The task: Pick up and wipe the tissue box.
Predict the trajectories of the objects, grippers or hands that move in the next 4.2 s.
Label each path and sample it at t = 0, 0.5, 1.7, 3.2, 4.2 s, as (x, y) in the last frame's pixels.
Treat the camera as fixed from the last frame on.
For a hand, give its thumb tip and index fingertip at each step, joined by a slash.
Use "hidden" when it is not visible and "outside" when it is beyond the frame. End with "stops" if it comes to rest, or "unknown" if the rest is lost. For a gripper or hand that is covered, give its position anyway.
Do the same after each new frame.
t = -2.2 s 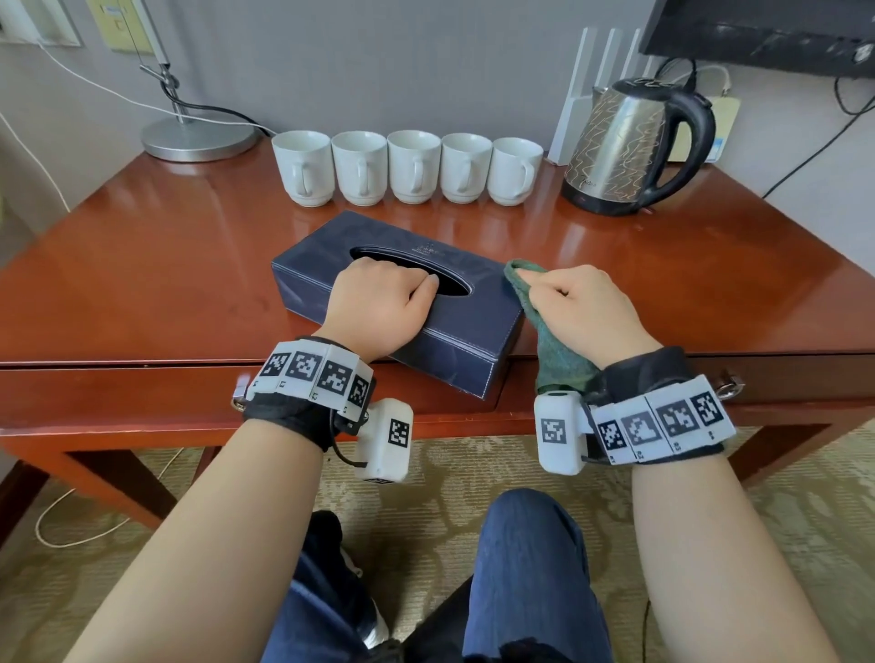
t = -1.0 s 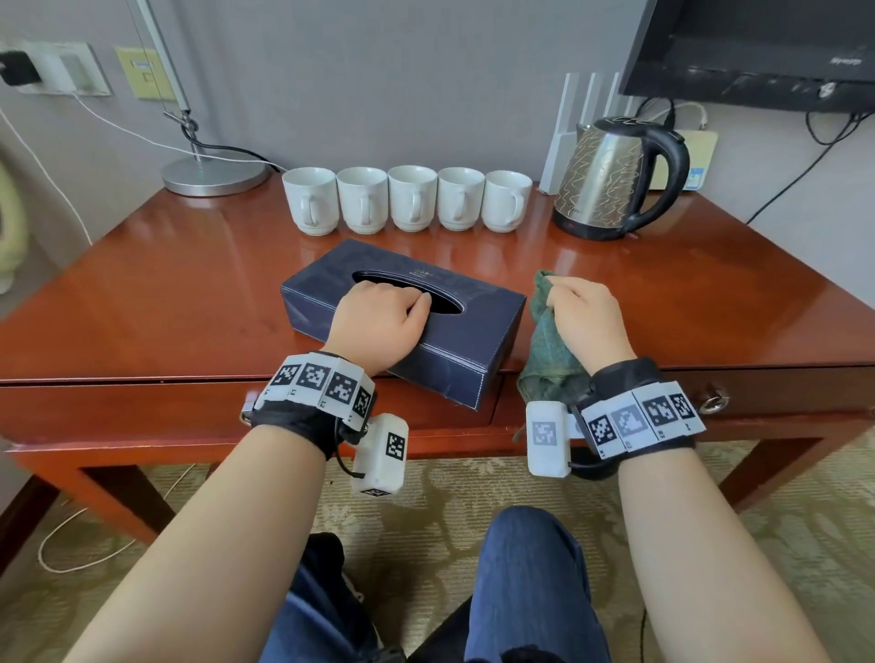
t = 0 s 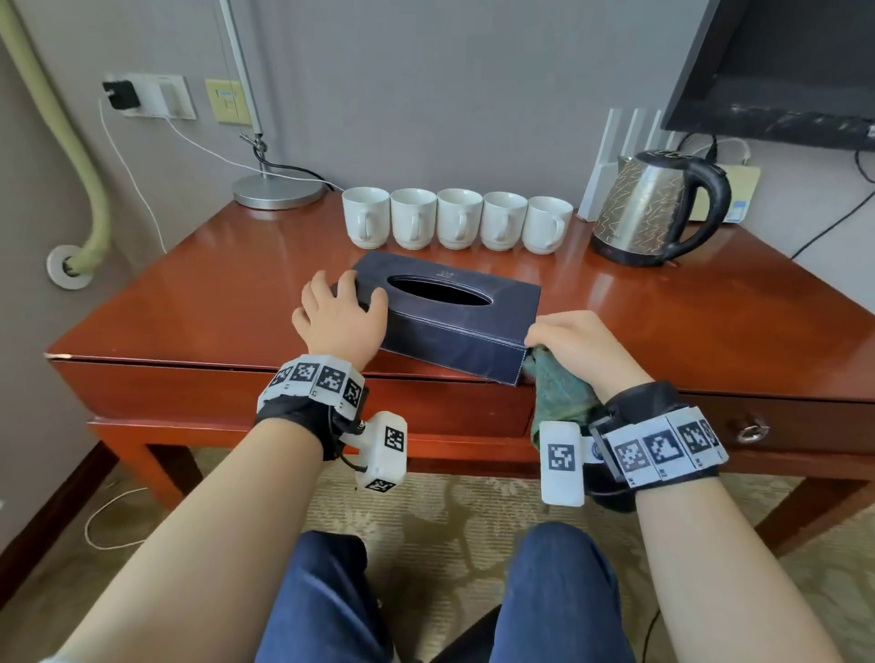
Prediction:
dark blue tissue box: (440, 314) (322, 289) (283, 234) (263, 222) (263, 222)
green cloth: (558, 391) (420, 341) (336, 269) (426, 182) (626, 230)
left hand: (376, 291)/(352, 272) (314, 284)/(262, 273) (265, 218)/(219, 203) (422, 168)/(423, 189) (623, 120)/(630, 149)
right hand: (521, 338)/(540, 356) (371, 305)/(388, 282) (312, 225)/(331, 208) (444, 109)/(424, 132) (655, 266)/(641, 246)

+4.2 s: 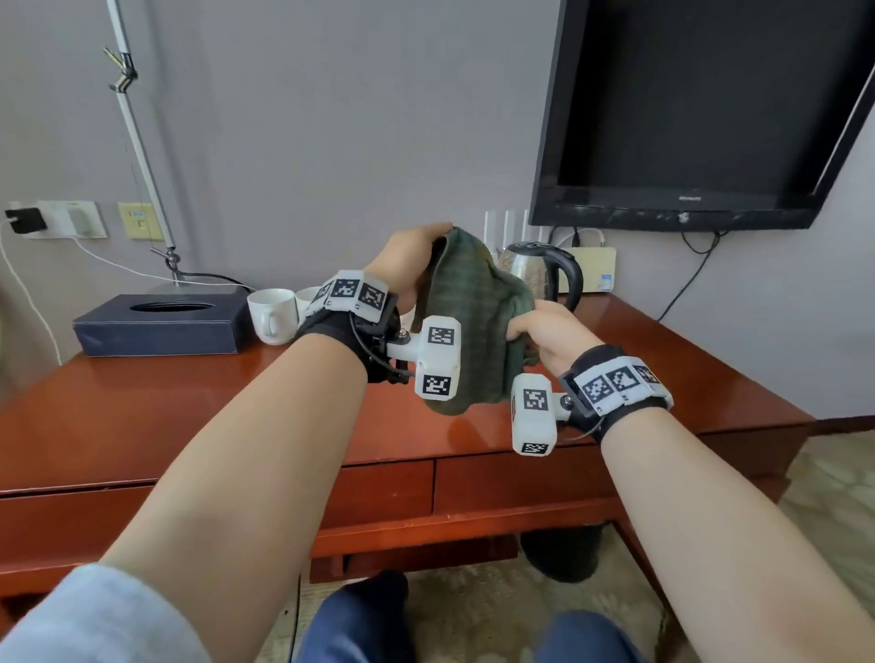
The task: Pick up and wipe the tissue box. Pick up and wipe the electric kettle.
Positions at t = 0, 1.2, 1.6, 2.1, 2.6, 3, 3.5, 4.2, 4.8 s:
green cloth: (476, 312) (530, 333) (516, 285) (555, 291) (626, 327) (611, 360) (605, 360) (573, 385) (531, 430)
steel electric kettle with black handle: (533, 273) (533, 273) (533, 273) (533, 273) (533, 273) (533, 276) (536, 281) (528, 332) (492, 361)
left hand: (451, 230)/(466, 249) (508, 266)/(509, 271) (504, 240)/(507, 248) (546, 209)/(548, 219) (588, 284)/(583, 292) (577, 279)/(575, 283) (566, 272)/(573, 288) (488, 305)/(505, 319) (446, 336)/(465, 362)
right hand: (504, 338)/(495, 323) (557, 278)/(567, 276) (553, 286)/(543, 279) (560, 260)/(551, 261) (645, 265)/(619, 276) (622, 325)/(602, 331) (608, 337)/(612, 321) (574, 340)/(599, 309) (540, 371)/(550, 359)

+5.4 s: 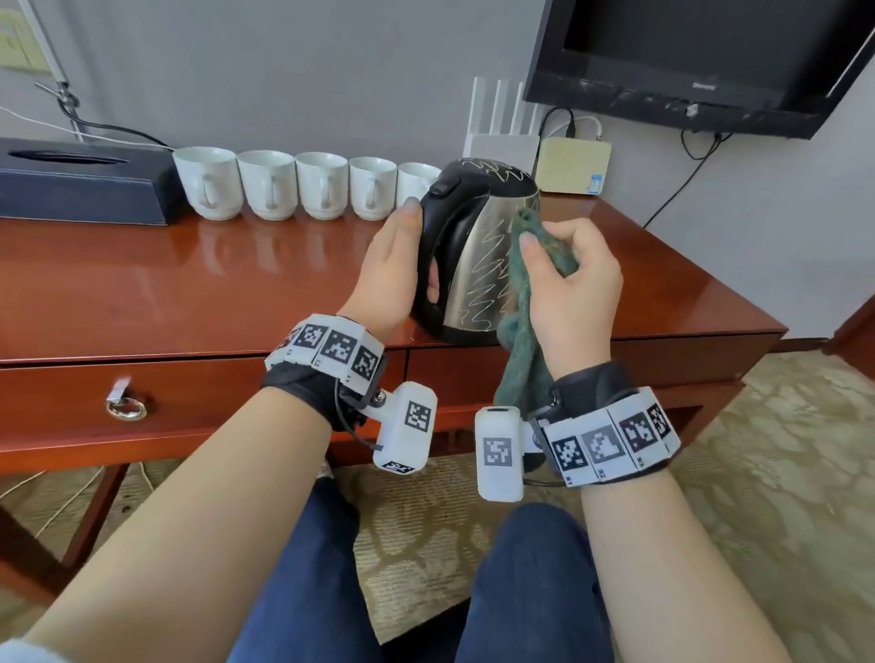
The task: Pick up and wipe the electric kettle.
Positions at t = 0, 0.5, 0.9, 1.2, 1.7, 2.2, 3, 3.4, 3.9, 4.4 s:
green cloth: (528, 314) (532, 252) (487, 346) (479, 339) (496, 332) (499, 324) (488, 303) (480, 306) (480, 315) (514, 332)
left hand: (411, 201)/(440, 252) (406, 203)/(441, 259) (403, 225)/(443, 311) (413, 231)/(453, 311) (413, 239)/(457, 311) (414, 239)/(460, 312) (410, 241)/(453, 313) stops
right hand: (529, 236)/(535, 236) (519, 221)/(520, 224) (475, 330)/(485, 334) (465, 326)/(476, 329) (483, 319)/(493, 319) (489, 313)/(498, 312) (477, 293)/(487, 291) (470, 300)/(478, 295) (471, 310)/(475, 304) (503, 319)/(511, 315)

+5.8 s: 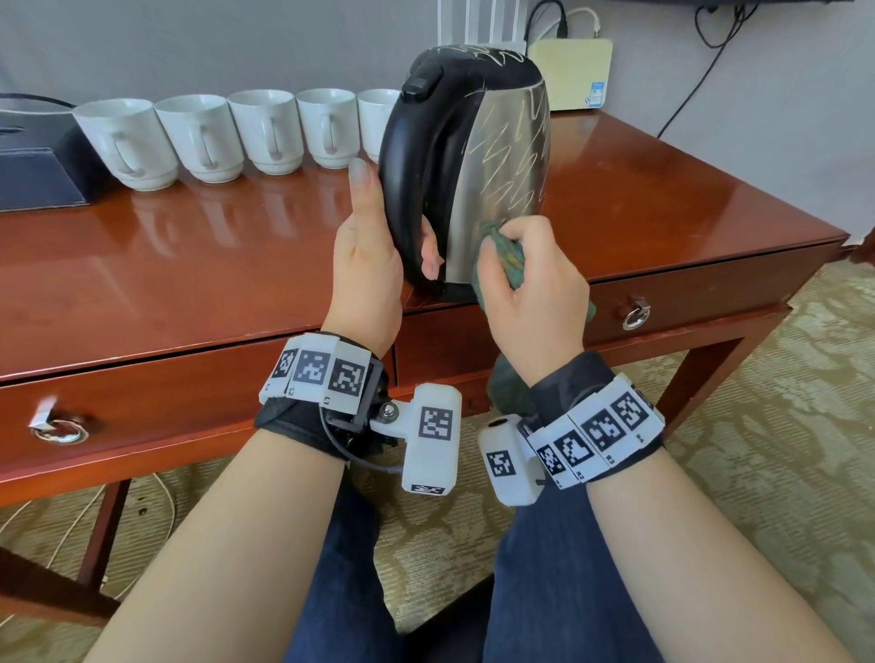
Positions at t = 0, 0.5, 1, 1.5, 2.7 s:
green cloth: (505, 260) (517, 236) (508, 211) (510, 193) (493, 195)
right hand: (490, 245)/(500, 241) (498, 221)/(511, 221) (489, 194)/(500, 195) (490, 177)/(503, 178) (470, 183)/(484, 181)

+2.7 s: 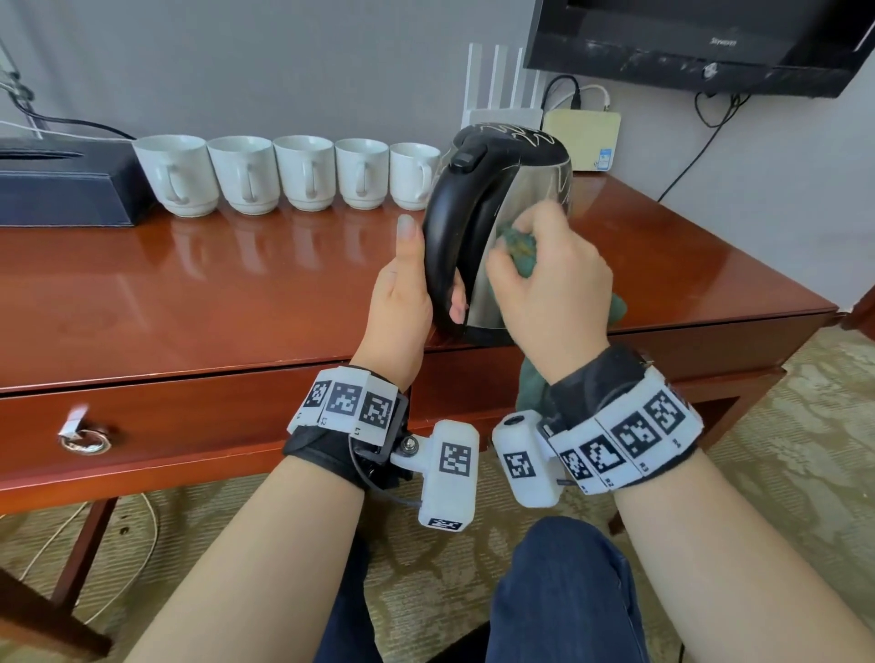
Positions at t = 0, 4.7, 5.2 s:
green cloth: (520, 253) (522, 232) (537, 225)
right hand: (500, 241)/(513, 240) (507, 219)/(520, 220) (521, 209)/(534, 210)

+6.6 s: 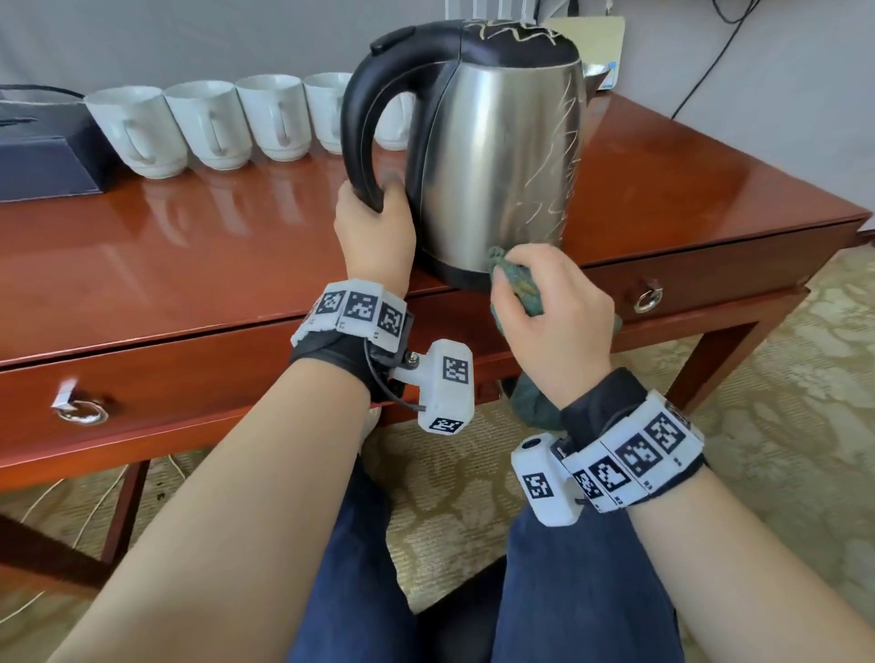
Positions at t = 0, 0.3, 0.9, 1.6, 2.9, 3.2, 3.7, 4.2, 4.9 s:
green cloth: (518, 287) (536, 274) (542, 276) (506, 275) (537, 270) (554, 312) (566, 288) (556, 286) (538, 353)
right hand: (502, 269)/(506, 262) (520, 253)/(527, 248) (523, 259)/(535, 255) (489, 255)/(500, 257) (533, 92)/(545, 91) (551, 173)/(563, 178) (586, 153)/(595, 160) (577, 158)/(589, 163) (547, 257)/(560, 258)

